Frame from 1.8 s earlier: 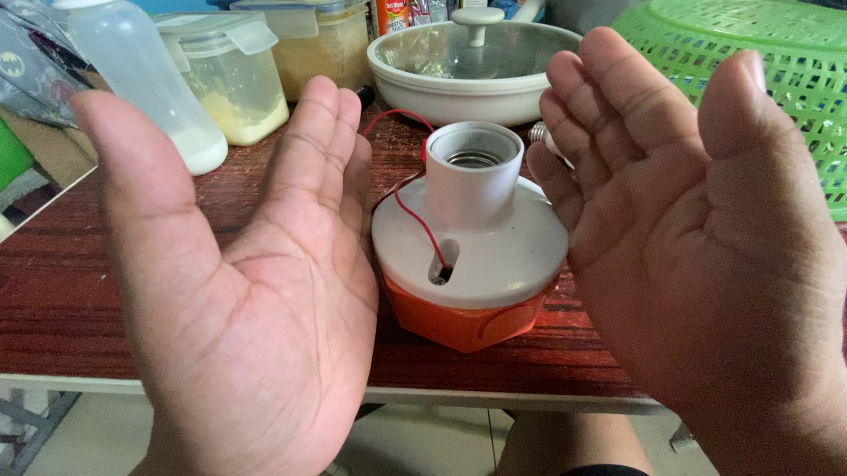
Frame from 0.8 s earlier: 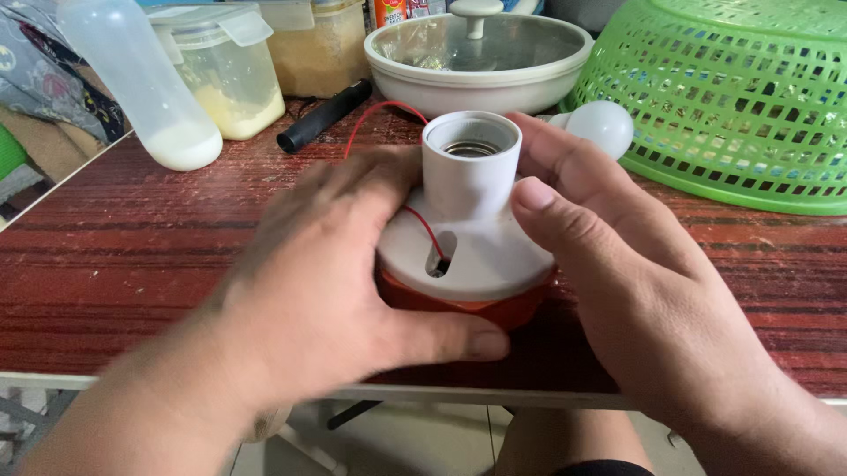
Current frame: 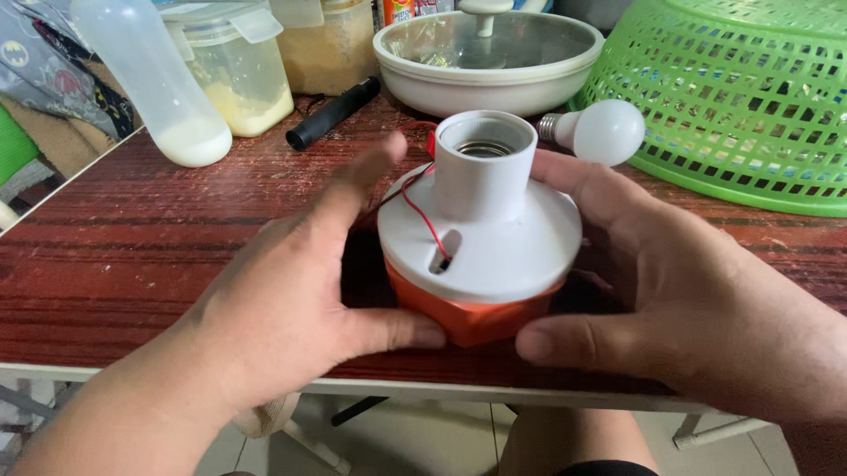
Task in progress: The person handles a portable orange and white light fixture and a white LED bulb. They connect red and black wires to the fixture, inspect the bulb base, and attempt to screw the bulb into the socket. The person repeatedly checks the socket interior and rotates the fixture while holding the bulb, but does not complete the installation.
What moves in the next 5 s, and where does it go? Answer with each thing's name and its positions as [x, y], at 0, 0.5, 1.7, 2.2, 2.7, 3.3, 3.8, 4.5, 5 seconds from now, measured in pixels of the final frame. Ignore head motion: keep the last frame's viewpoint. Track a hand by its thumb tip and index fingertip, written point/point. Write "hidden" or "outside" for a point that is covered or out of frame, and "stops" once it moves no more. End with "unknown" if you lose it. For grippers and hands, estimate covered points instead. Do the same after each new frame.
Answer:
orange and white light fixture: [479, 234] [481, 225] [469, 224] [464, 226] [465, 233] stops
red wire with green tip: [404, 188] [404, 188] [404, 188] [525, 103] [505, 53] [449, 46] [512, 38] [443, 83] [465, 96]
black wire with green tip: hidden hidden hidden hidden [530, 175] [530, 175] [520, 171] [465, 94] [457, 108]
left hand: [442, 337]/[393, 139] [485, 363]/[403, 136] [486, 323]/[409, 143] [399, 185]/[419, 167] [426, 148]/[432, 160] [435, 135]/[441, 145] [467, 149]/[479, 92] [454, 152]/[456, 156] [447, 159]/[441, 150]
right hand: [526, 334]/[519, 163] [492, 315]/[539, 156] [486, 276]/[519, 151] [512, 141]/[504, 69] [506, 68]/[499, 43] [497, 70]/[486, 57] [499, 67]/[477, 21] [485, 106]/[462, 87] [484, 164]/[478, 141]

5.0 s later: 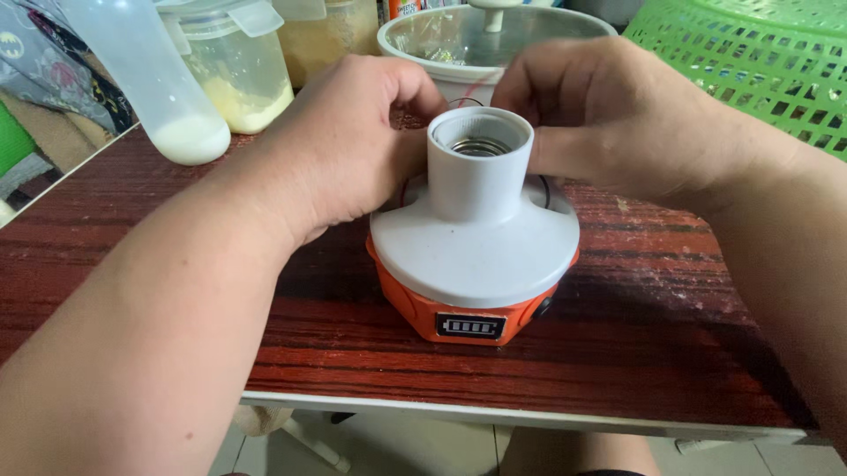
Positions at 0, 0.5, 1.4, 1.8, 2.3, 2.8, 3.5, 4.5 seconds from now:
red wire with green tip: [474, 87] [447, 79] [403, 66] [350, 145] [312, 128] [357, 68] [307, 162] [287, 185]
black wire with green tip: [466, 100] [549, 196] [560, 176] [560, 184] [562, 182] [504, 69] [543, 79] [556, 180]
left hand: [454, 154]/[448, 145] [439, 150]/[433, 150] [359, 147]/[384, 144] [339, 173]/[320, 176] [318, 164]/[290, 167] [356, 139]/[350, 79] [357, 178]/[329, 145] [285, 82]/[314, 136]
right hand: [492, 160]/[487, 135] [524, 177]/[475, 108] [542, 132]/[519, 138] [550, 156]/[527, 169] [543, 150]/[540, 145] [520, 112]/[488, 72] [556, 38]/[525, 29] [536, 78]/[534, 48]

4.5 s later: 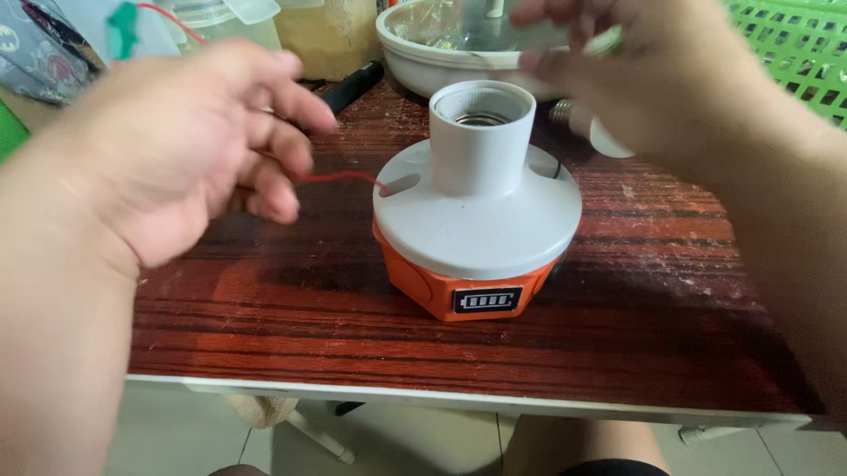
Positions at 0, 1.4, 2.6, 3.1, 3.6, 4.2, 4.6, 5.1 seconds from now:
orange and white light fixture: [476, 210] [476, 210] [485, 177] [481, 178] [492, 190] [492, 171] [492, 171] [499, 157]
red wire with green tip: [285, 172] [327, 81] stops
black wire with green tip: [557, 165] [345, 156] stops
left hand: [281, 66]/[312, 122] [407, 350]/[391, 211] [465, 265]/[436, 126] [480, 268]/[407, 132] [386, 190]/[407, 156] [387, 181]/[384, 203] [377, 201]/[390, 178] [240, 233]/[231, 216]
right hand: [537, 60]/[535, 30] [537, 281]/[501, 122] [564, 235]/[572, 129] [570, 225]/[575, 152] [473, 287]/[546, 104] [514, 252]/[558, 110] [512, 238]/[553, 124] [577, 186]/[593, 105]

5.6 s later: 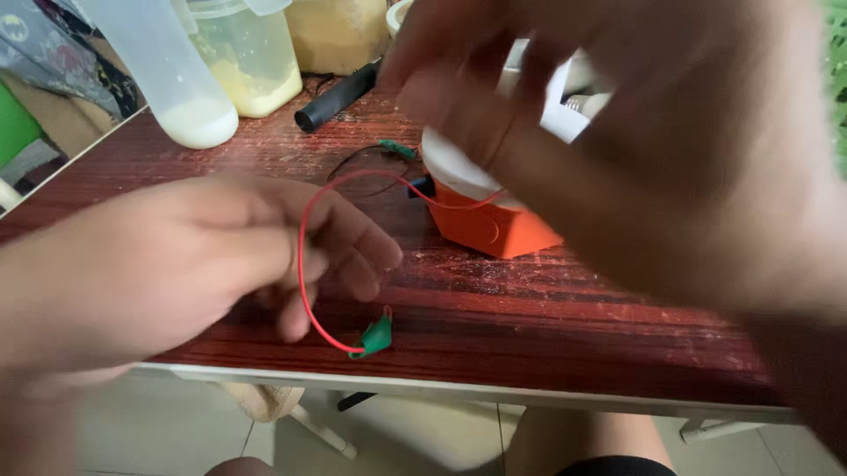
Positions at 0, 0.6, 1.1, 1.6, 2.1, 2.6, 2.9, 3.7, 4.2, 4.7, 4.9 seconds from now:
white LED bulb: [596, 108] [596, 108] [596, 108] [596, 108] [596, 108] [596, 108] [596, 108] [618, 120] [624, 122] [618, 121] [677, 43]
red wire with green tip: [337, 181] [281, 45] [367, 177] [372, 148] [309, 219] [359, 329] [366, 337] [395, 295] [401, 300] [406, 310] [414, 303]
left hand: [339, 277]/[366, 260] [256, 112]/[292, 104] [339, 169]/[303, 77] [355, 161]/[337, 135] [371, 177]/[335, 159] [361, 196]/[336, 186] [368, 204]/[347, 200] [379, 203]/[360, 200] [365, 193]/[360, 204] [371, 228]/[360, 225] [381, 218]/[367, 191]
right hand: [431, 94]/[432, 75] [396, 149]/[374, 54] [422, 123]/[402, 112] [441, 129]/[443, 63] [402, 160]/[388, 147] [407, 187]/[417, 160] [408, 214]/[412, 168] [551, 151]/[547, 77] [620, 172]/[634, 88] [619, 164]/[638, 75] [646, 77]/[671, 21]

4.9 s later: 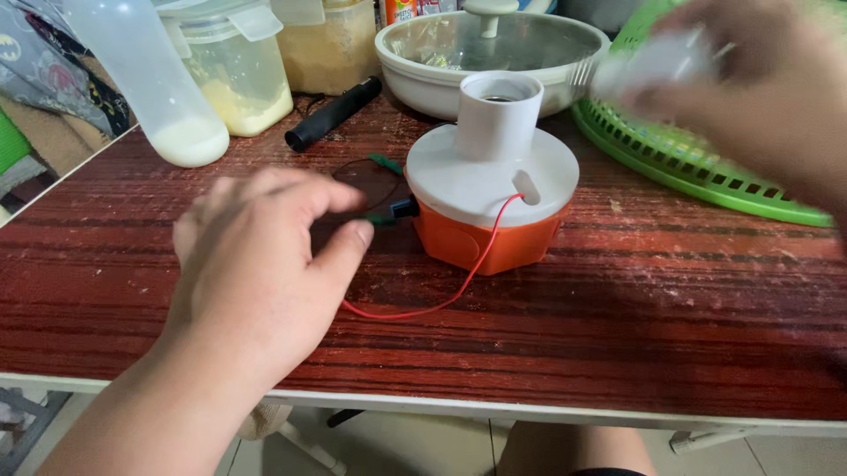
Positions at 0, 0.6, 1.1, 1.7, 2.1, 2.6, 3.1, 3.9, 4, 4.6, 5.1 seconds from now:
white LED bulb: [648, 70] [538, 135] [580, 202] [567, 180] [579, 180] [593, 229] [589, 212] [584, 232] [577, 231] [558, 256] [566, 260]
left hand: [372, 231]/[359, 205] [507, 163]/[485, 128] [549, 258]/[515, 173] [538, 257]/[490, 163] [513, 248]/[483, 200] [540, 293]/[486, 224] [504, 257]/[476, 210] [515, 285]/[467, 209] [510, 274]/[465, 204] [565, 264]/[541, 174] [615, 277]/[573, 215]
right hand: [622, 100]/[644, 48] [564, 127]/[546, 35] [616, 107]/[585, 110] [600, 147]/[560, 111] [596, 231]/[608, 79] [665, 141]/[580, 159] [616, 238]/[603, 112] [630, 189]/[572, 155] [627, 202]/[577, 154] [544, 350]/[516, 202] [541, 333]/[531, 212]

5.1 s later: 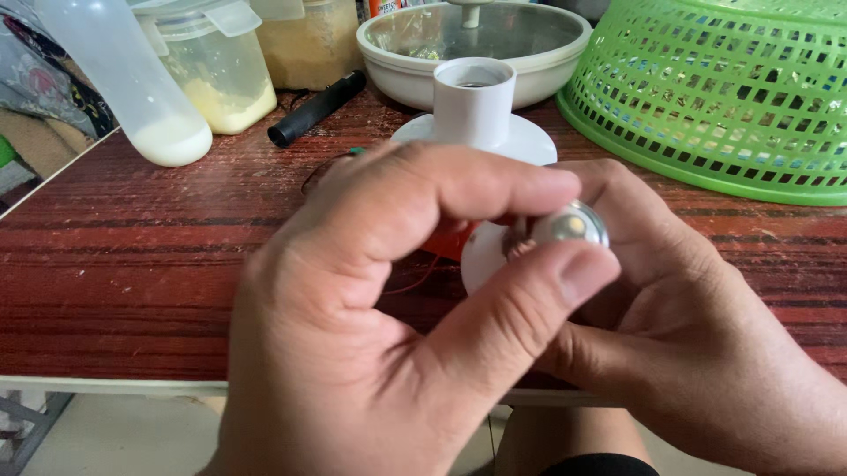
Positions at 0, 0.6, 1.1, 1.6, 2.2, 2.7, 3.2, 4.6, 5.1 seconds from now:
orange and white light fixture: [471, 148] [471, 148] [471, 148] [476, 166] [461, 155] [362, 103] [368, 131] [387, 155] [416, 195]
white LED bulb: [536, 251] [552, 257] [595, 213] [627, 196] [709, 155] [680, 165] [601, 204] [625, 126] [670, 210]
left hand: [586, 267]/[543, 205] [585, 310]/[528, 221] [434, 146]/[396, 81] [537, 144]/[473, 96] [462, 87]/[461, 93] [288, 38]/outside [448, 135]/[471, 70] [508, 192]/[493, 79] [344, 86]/[483, 84]
right hand: [522, 326]/[511, 204] [515, 311]/[540, 193] [545, 287]/[575, 175] [581, 260]/[609, 151] [687, 186]/[666, 136] [674, 177]/[646, 147] [567, 269]/[573, 169] [512, 146]/[538, 86] [556, 232]/[591, 159]

